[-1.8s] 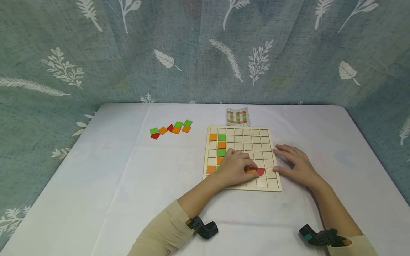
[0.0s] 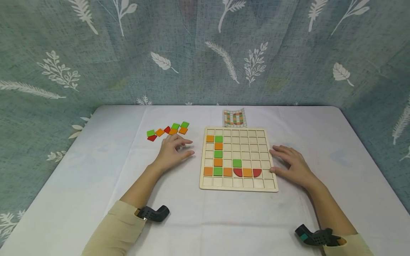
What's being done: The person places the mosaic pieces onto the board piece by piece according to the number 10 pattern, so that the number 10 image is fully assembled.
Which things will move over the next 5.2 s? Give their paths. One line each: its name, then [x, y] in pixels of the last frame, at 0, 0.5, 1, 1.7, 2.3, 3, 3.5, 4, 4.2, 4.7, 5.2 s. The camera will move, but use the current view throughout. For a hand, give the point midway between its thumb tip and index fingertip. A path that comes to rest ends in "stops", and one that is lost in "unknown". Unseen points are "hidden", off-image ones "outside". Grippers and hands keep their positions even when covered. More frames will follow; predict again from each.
orange square tile: [174, 132] [174, 132] [173, 134] [181, 138] [199, 139] [230, 144] [237, 151] stops
left hand: [185, 147] [169, 134] [167, 133] [173, 139] [192, 141] [221, 146] [228, 152] [229, 155] [228, 154] [221, 149] [199, 136]

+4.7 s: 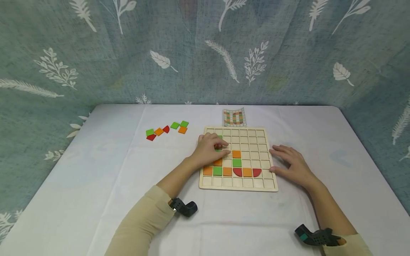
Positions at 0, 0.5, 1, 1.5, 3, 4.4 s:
orange square tile: [183, 130] [183, 130] [183, 130] [185, 131] [241, 136] [244, 140]
left hand: [221, 148] [198, 136] [177, 131] [177, 131] [234, 137] [201, 126]

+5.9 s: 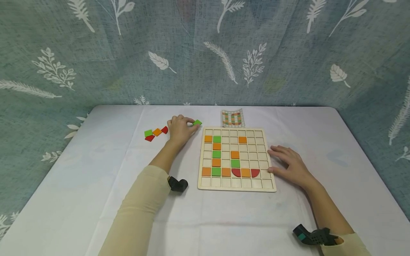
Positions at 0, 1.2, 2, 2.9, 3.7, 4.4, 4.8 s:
green square tile: [197, 123] [233, 141] [236, 148] stops
red quarter-circle tile: [150, 138] [150, 138] [150, 138] [150, 138] [150, 138] [152, 139] [157, 142]
left hand: [190, 124] [224, 142] [226, 146] [184, 136] [143, 137] [147, 139] [153, 143]

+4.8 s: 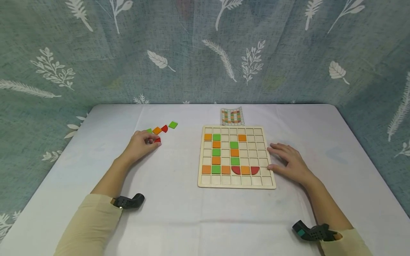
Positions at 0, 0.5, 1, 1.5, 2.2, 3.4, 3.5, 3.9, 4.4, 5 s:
red quarter-circle tile: [157, 140] [173, 138] [191, 132] [213, 130] [231, 137] [234, 138] stops
green square tile: [173, 124] [173, 124] [173, 124] [173, 124] [173, 124] [173, 124] [173, 124] [173, 124] [174, 124] [184, 123]
left hand: [152, 141] [168, 139] [186, 133] [208, 131] [227, 137] [204, 129] [199, 128] [175, 123] [166, 125] [177, 125]

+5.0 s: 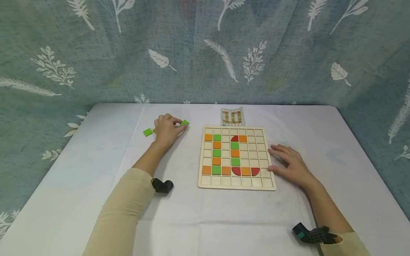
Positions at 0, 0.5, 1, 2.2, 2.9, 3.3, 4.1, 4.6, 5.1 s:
green square tile: [185, 123] [205, 123] [227, 133] [253, 146] stops
red quarter-circle tile: [165, 128] [165, 128] [165, 128] [165, 128] [165, 128] [165, 128] [165, 128] [170, 128] [177, 130]
left hand: [177, 125] [197, 124] [219, 133] [245, 145] [223, 137] [197, 130] [163, 127] [163, 127] [170, 130]

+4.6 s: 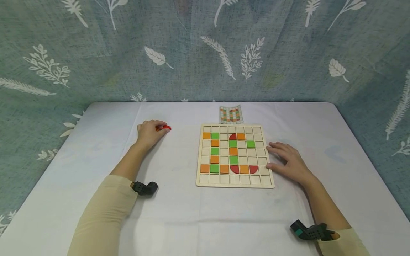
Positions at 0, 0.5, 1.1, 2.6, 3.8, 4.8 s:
red quarter-circle tile: [167, 127] [174, 129] [204, 129] [240, 135] [250, 136] [249, 137]
left hand: [160, 126] [167, 129] [197, 130] [234, 137] [240, 133] [202, 127]

